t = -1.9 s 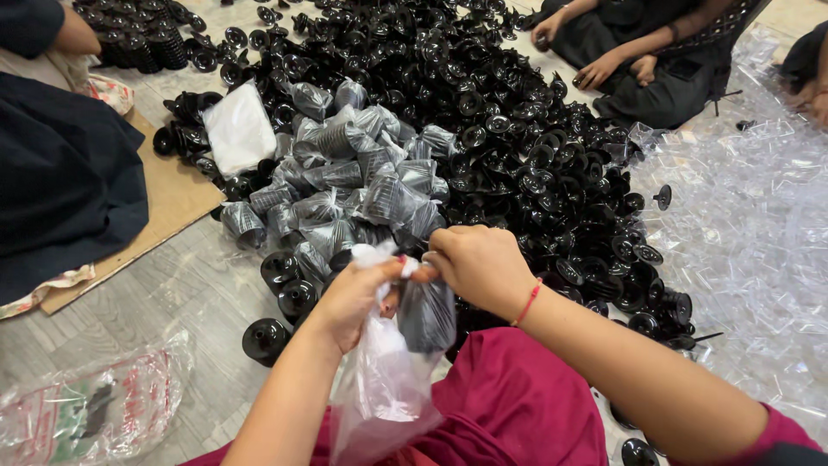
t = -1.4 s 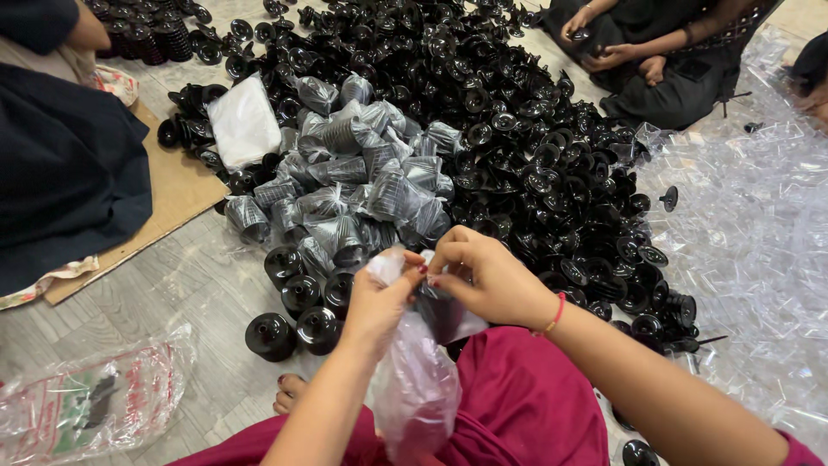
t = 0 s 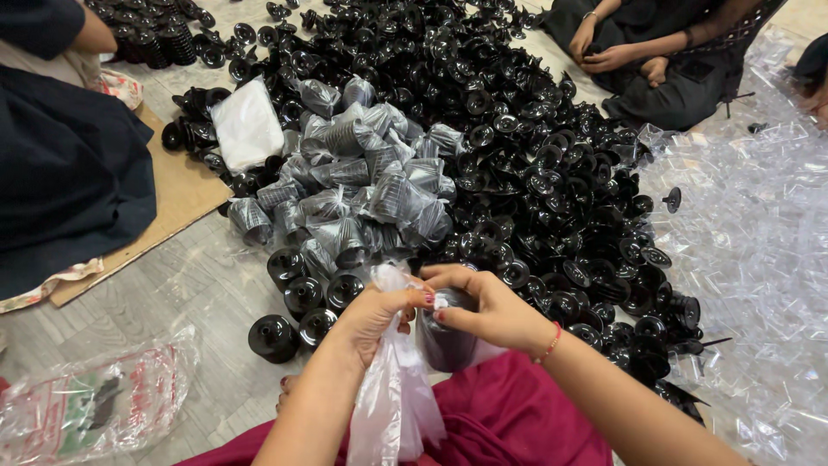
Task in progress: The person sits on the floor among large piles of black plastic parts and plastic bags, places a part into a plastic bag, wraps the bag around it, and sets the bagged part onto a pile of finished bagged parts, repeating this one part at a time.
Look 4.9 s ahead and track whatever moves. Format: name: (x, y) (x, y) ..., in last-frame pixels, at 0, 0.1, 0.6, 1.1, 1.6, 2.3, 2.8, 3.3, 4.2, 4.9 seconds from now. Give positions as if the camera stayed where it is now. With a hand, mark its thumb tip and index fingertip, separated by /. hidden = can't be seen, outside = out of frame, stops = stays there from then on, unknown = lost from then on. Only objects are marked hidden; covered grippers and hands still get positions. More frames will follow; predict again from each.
bagged stack of black plastic parts: (448, 334) (444, 338) (451, 323) (440, 312) (436, 270) (441, 313) (439, 330) (428, 331) (443, 326) (361, 169)
bunch of thin translucent plastic bags: (392, 382) (387, 387) (330, 297) (328, 289) (340, 325) (392, 377) (376, 383) (388, 384) (337, 281) (369, 328)
left hand: (426, 297)/(424, 292) (430, 304)/(426, 295) (426, 293)/(426, 289) (429, 288)/(430, 273) (423, 287)/(426, 279) (427, 293)/(434, 280) (427, 305)/(434, 303) (423, 298)/(419, 288) (418, 292)/(420, 283) (348, 248)/(358, 235)
right hand: (440, 313)/(426, 287) (439, 318)/(426, 301) (448, 307)/(442, 289) (446, 272)/(439, 271) (454, 258)/(454, 254) (448, 284)/(446, 284) (438, 301)/(426, 286) (445, 302)/(441, 295) (444, 284)/(429, 279) (400, 210)/(398, 202)

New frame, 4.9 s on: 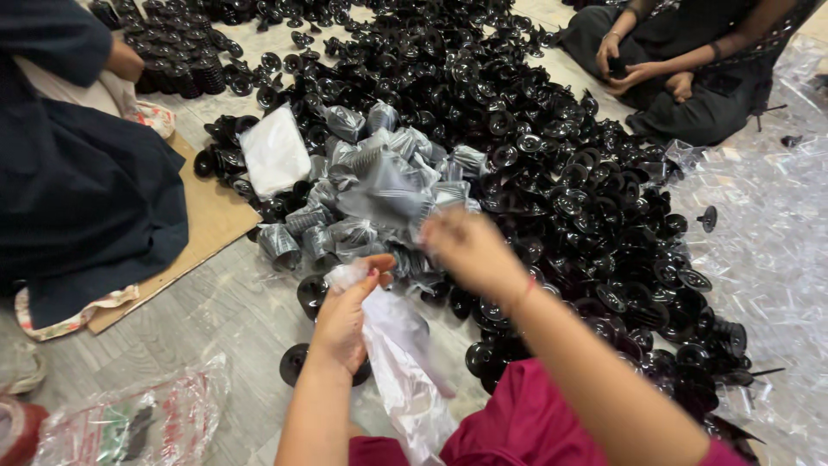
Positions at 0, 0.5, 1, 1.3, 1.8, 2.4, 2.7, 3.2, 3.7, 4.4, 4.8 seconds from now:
bagged stack of black plastic parts: (388, 194) (315, 220) stops
bunch of thin translucent plastic bags: (399, 356) (446, 367) (445, 398) (412, 416) (400, 434) (437, 438) (447, 431) (426, 437) (401, 412) (359, 293) (336, 367)
single translucent plastic bag: hidden hidden hidden (490, 372) (467, 373) (432, 379) (431, 364) (435, 371) (494, 404) (504, 348) (507, 351)
stack of black plastic discs: hidden hidden hidden hidden (410, 332) (410, 332) (410, 332) (432, 365) (514, 400) (541, 368) (539, 367)
left hand: (377, 275)/(387, 261) (424, 306)/(421, 283) (443, 323)/(445, 326) (433, 324)/(438, 334) (411, 339)/(417, 345) (387, 358)/(393, 358) (389, 361)/(394, 365) (407, 366)/(410, 377) (463, 355)/(468, 363) (458, 337)/(459, 333) (466, 328)/(460, 310)
right hand: (430, 236)/(427, 228) (460, 324)/(456, 326) (463, 332)/(460, 332) (489, 323)/(488, 329) (505, 314)/(500, 317) (427, 327)/(424, 322) (413, 327)/(414, 327) (443, 353)/(437, 350) (517, 350)/(511, 356) (536, 358)/(533, 349) (517, 332)/(518, 319)

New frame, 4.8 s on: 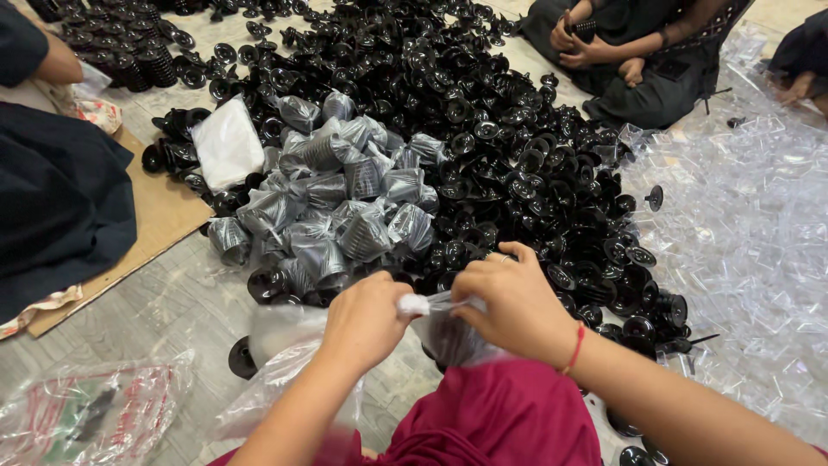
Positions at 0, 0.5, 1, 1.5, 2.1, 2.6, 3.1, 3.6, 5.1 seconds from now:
bunch of thin translucent plastic bags: (285, 356) (262, 350) (299, 336) (391, 352) (400, 386) (397, 384) (372, 386) (327, 328) (326, 290)
single translucent plastic bag: (455, 331) (423, 314) (426, 318) (411, 303) (428, 321) (426, 318) (428, 328) (428, 340) (433, 324)
stack of black plastic discs: (455, 338) (412, 322) (415, 327) (392, 308) (410, 326) (413, 324) (415, 334) (416, 344) (439, 319)
left hand: (417, 312)/(411, 294) (395, 308)/(404, 300) (395, 290)/(393, 277) (402, 276)/(412, 273) (425, 296)/(431, 296) (412, 285)/(423, 283) (408, 299)/(409, 291) (416, 311)/(420, 293) (421, 311)/(420, 294)
right hand: (464, 313)/(465, 299) (470, 298)/(471, 300) (442, 272)/(441, 273) (423, 283)/(423, 276) (416, 285)/(415, 288) (434, 281)/(435, 279) (421, 308)/(413, 301) (431, 313)/(434, 311) (459, 297)/(453, 292)

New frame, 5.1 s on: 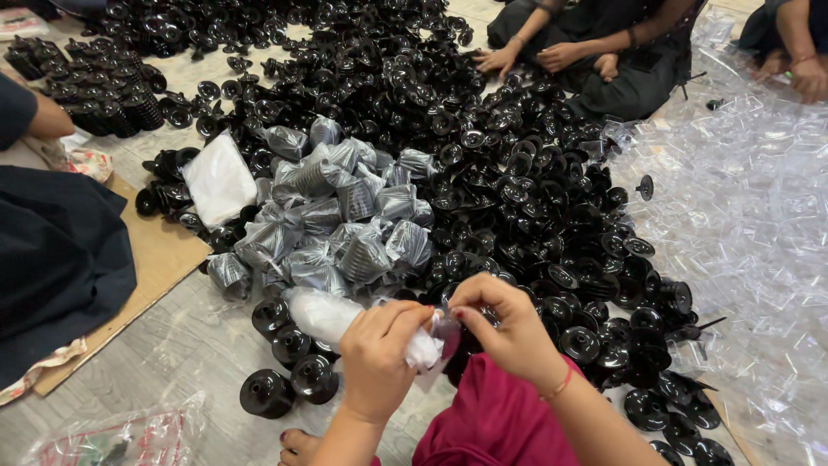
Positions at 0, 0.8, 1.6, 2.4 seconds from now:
bunch of thin translucent plastic bags: (330, 317) (329, 317) (334, 335) (326, 320)
single translucent plastic bag: (440, 339) (443, 356) stops
stack of black plastic discs: (442, 339) (441, 359) (443, 363) (437, 365)

